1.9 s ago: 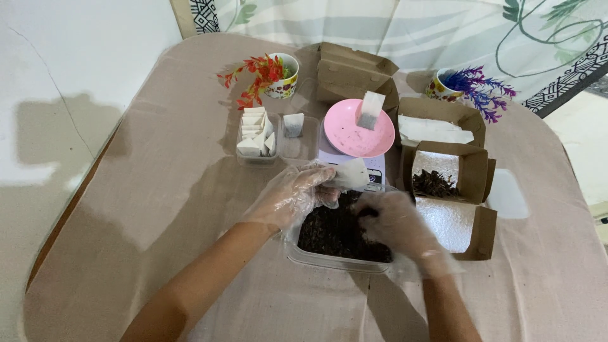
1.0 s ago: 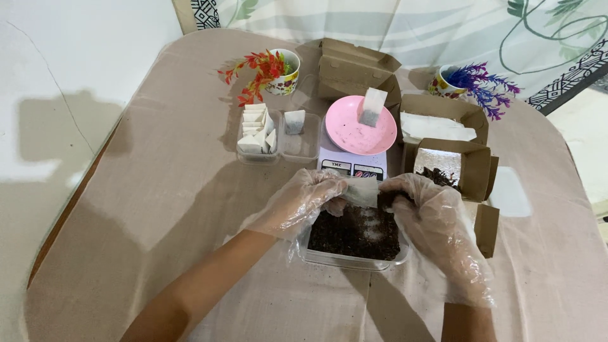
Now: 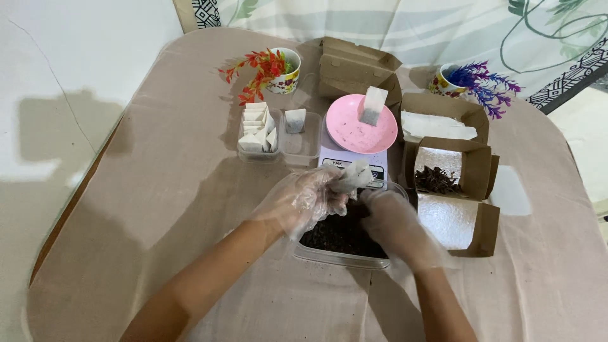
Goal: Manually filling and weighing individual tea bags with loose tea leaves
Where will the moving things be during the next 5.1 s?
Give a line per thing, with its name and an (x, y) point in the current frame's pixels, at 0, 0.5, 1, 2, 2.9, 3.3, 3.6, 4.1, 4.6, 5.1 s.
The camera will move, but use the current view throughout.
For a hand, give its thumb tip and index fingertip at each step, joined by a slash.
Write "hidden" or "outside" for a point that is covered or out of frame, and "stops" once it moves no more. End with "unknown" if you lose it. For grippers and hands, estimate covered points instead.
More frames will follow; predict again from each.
white paper tea bag: (353, 177) (353, 177) (362, 190) (373, 183) (361, 189) (354, 193) (356, 193) (368, 198) (358, 199) (371, 184)
left hand: (340, 175)/(344, 175) (335, 176)/(344, 172) (350, 182)/(351, 187) (359, 191)/(367, 197) (358, 192)/(353, 188) (360, 182)/(350, 176) (358, 177)/(348, 173) (363, 191)/(357, 187) (360, 180)/(354, 178) (365, 193)/(359, 193)
right hand: (364, 218)/(366, 210) (379, 214)/(368, 205) (387, 197)/(380, 189) (365, 200)/(369, 195) (352, 205)/(356, 197) (357, 206)/(352, 207) (366, 212)/(363, 216) (356, 210)/(358, 186) (352, 215)/(349, 204) (363, 186)/(370, 192)

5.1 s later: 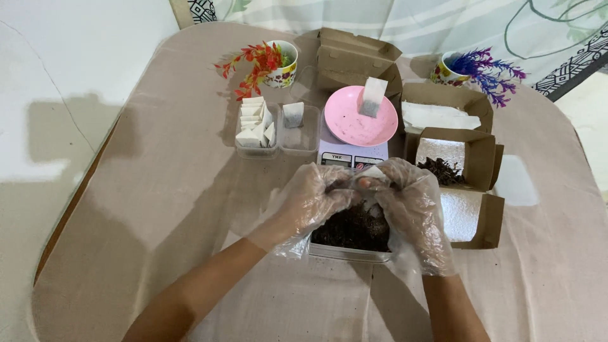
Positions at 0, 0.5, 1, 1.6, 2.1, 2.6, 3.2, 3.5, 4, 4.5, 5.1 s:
white paper tea bag: (369, 178) (374, 182) (372, 189) (375, 177) (366, 168) (366, 165) (360, 166) (356, 164) (360, 166) (360, 168) (353, 166)
left hand: (363, 187)/(357, 187) (347, 172)/(335, 196) (348, 164)/(345, 170) (357, 186)/(357, 182) (349, 171)/(352, 169) (348, 175)/(349, 167) (362, 188)/(353, 164) (359, 169)/(347, 160) (355, 174)/(341, 164) (356, 178)/(343, 172) (358, 174)/(345, 162)
right hand: (360, 179)/(367, 186) (377, 182)/(377, 180) (376, 181)/(376, 182) (379, 184)/(375, 180) (378, 184)/(363, 194) (364, 184)/(374, 173) (361, 168)/(367, 170) (359, 169)/(366, 173) (365, 169)/(358, 173) (359, 167)/(363, 164) (358, 169)/(358, 169)

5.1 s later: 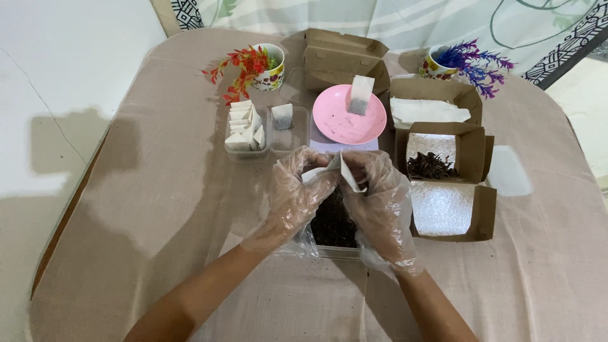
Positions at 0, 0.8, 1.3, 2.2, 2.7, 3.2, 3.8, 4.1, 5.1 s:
white paper tea bag: (338, 165) (349, 166) (340, 156) (370, 188) (369, 192) (365, 175) (351, 180) (356, 169) (351, 168)
left hand: (344, 172)/(332, 161) (345, 174)/(335, 148) (353, 167)/(348, 166) (335, 183)/(337, 163) (336, 188)/(340, 172) (346, 188)/(344, 177) (354, 181)/(346, 167) (353, 184)/(351, 176) (334, 171)/(341, 158)
right hand: (341, 168)/(342, 167) (341, 168)/(343, 159) (347, 172)/(346, 167) (376, 185)/(369, 178) (375, 188)/(370, 182) (384, 169)/(373, 166) (357, 188)/(350, 183) (355, 178)/(356, 167) (378, 168)/(376, 156)

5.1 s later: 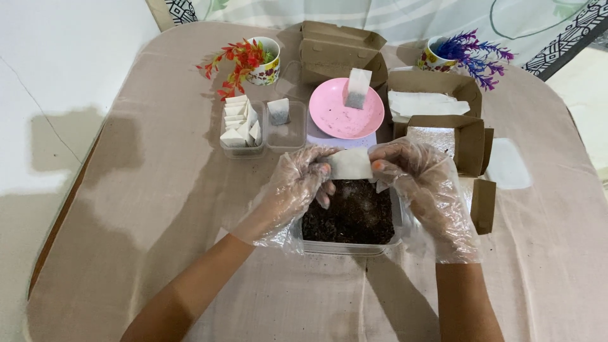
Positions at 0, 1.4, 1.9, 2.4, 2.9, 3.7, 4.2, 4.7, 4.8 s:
white paper tea bag: (349, 164) (335, 174) (333, 174) (333, 174) (334, 173) (338, 166) (343, 162) stops
left hand: (331, 167)/(338, 153) (329, 157)/(338, 157) (327, 159)/(332, 155) (329, 155)/(333, 157) (326, 157)/(332, 157) (326, 154)/(335, 154) (337, 159)/(337, 160) (342, 165)/(341, 155) (340, 171)/(341, 153)
right hand: (375, 164)/(374, 152) (350, 176)/(351, 165) (347, 181)/(351, 174) (341, 186)/(350, 157) (346, 176)/(349, 170) (356, 170)/(350, 159) (352, 163)/(363, 166) (347, 169)/(364, 166) (351, 162)/(371, 160)

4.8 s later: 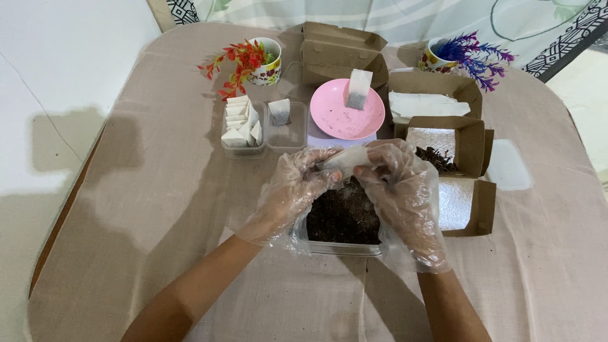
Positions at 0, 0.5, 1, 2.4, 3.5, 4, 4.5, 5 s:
white paper tea bag: (347, 160) (353, 156) (345, 156) (338, 154) (345, 174) (341, 169) (343, 164) (347, 163)
left hand: (340, 171)/(341, 153) (334, 165)/(335, 153) (335, 153)/(336, 146) (315, 150)/(319, 154) (338, 158)/(339, 172) (336, 156)/(341, 167) (334, 170)/(344, 170) (352, 179)/(350, 181)
right hand: (351, 162)/(371, 160) (344, 171)/(366, 140) (354, 188)/(349, 165) (344, 201)/(340, 200) (372, 188)/(366, 174) (385, 187)/(377, 176) (342, 186)/(349, 179) (341, 180)/(350, 187)

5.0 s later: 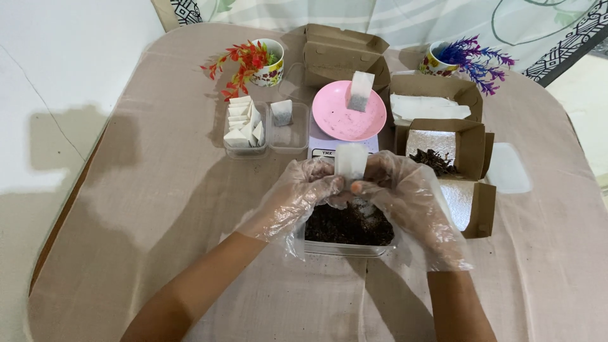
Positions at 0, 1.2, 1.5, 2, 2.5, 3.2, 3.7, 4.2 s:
white paper tea bag: (351, 163) (347, 176) (344, 168) (344, 161) (346, 157) (334, 157) (344, 159) (347, 164)
left hand: (355, 179)/(353, 182) (336, 176)/(332, 165) (340, 174)/(334, 148) (342, 173)/(339, 170) (333, 168)/(338, 171) (353, 171)/(340, 151) (332, 155)/(319, 150) (347, 172)/(333, 171)
right hand: (344, 181)/(353, 187) (343, 196)/(343, 192) (351, 181)/(350, 181) (353, 172)/(353, 179) (347, 172)/(354, 178) (346, 172)/(347, 166) (352, 155)/(340, 161) (346, 159)/(359, 155)

